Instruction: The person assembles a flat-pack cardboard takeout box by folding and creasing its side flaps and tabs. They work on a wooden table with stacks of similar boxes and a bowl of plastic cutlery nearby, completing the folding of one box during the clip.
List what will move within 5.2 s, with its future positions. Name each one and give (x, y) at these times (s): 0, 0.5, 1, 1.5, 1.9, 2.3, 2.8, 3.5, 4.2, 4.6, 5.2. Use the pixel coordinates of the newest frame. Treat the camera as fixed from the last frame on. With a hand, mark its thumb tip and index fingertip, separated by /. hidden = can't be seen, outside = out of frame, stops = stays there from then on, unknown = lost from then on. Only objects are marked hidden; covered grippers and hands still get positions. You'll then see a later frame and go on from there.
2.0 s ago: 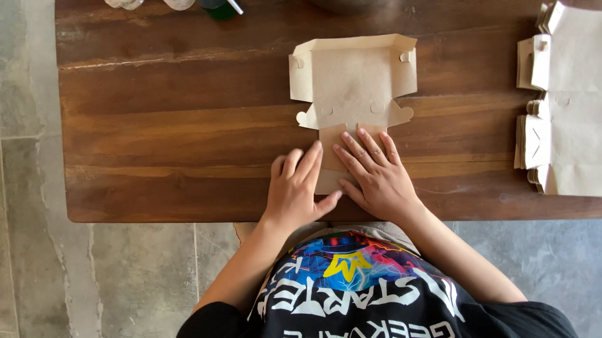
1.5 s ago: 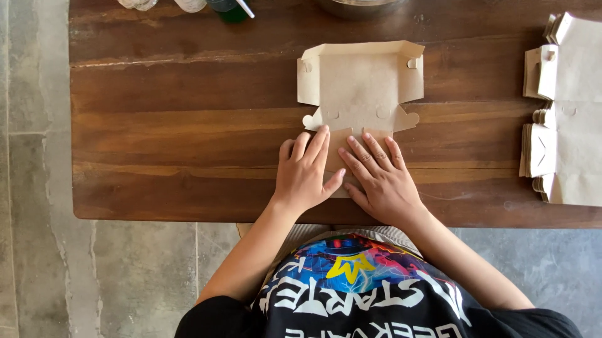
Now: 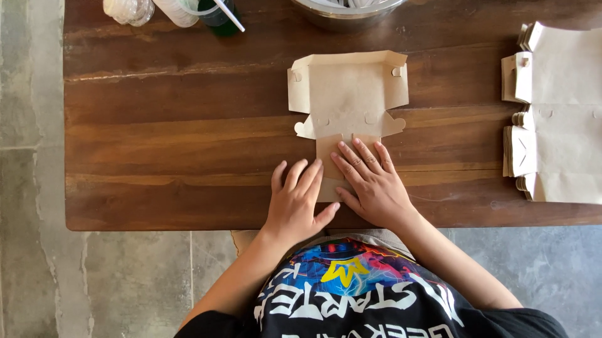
left hand: (337, 205)/(322, 168) (338, 184)/(322, 148) (337, 188)/(320, 152) (337, 206)/(320, 168) (338, 197)/(321, 159) (339, 188)/(322, 151) (339, 205)/(323, 169) (304, 192)/(301, 188) (318, 188)/(316, 187) (318, 188)/(316, 178) (315, 204)/(313, 193)

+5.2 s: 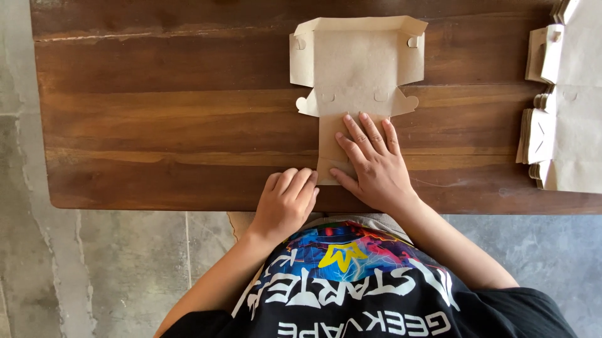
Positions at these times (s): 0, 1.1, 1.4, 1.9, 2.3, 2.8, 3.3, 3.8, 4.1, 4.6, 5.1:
left hand: (316, 188)/(314, 177) (329, 136)/(324, 125) (319, 187)/(316, 179) (325, 142)/(322, 136) (323, 174)/(319, 168) (319, 183)/(317, 180) (328, 141)/(324, 136) (326, 154)/(323, 148) (330, 157)/(325, 156) (327, 138)/(323, 132) (322, 178)/(319, 174)

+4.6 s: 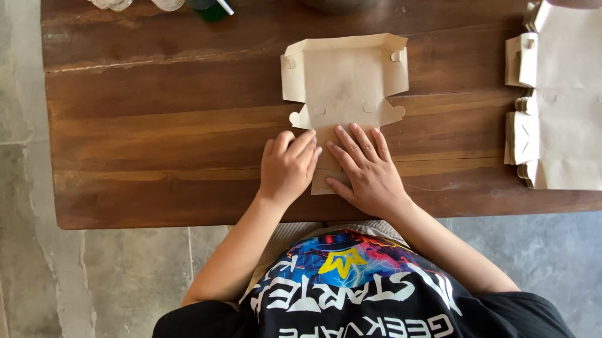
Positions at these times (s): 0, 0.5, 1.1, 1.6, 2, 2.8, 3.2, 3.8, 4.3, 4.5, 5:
left hand: (318, 148)/(314, 143) (316, 187)/(313, 184) (317, 200)/(314, 194) (345, 145)/(339, 145) (369, 167)/(367, 133) (371, 187)/(367, 134) (369, 182)/(375, 116) (373, 179)/(369, 117) stops
right hand: (326, 181)/(328, 144) (326, 182)/(328, 145) (328, 182)/(329, 144) (332, 183)/(339, 139) (372, 181)/(392, 114) (363, 165)/(419, 99) (356, 160)/(379, 111) (364, 160)/(377, 131) (381, 161)/(383, 157) (380, 112)/(385, 114) (381, 188)/(381, 184)

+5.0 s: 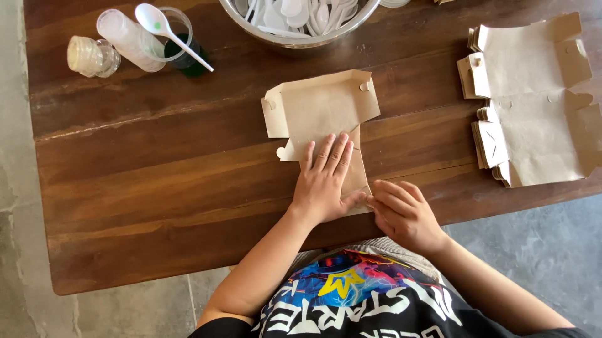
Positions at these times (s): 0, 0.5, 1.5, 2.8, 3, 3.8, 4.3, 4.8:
right hand: (372, 208)/(371, 204) (359, 139)/(361, 139) (365, 175)/(368, 177) (360, 138)/(366, 138) (361, 150)/(367, 153) (361, 150)/(372, 157) (363, 152)/(367, 155) (367, 199)/(368, 195)

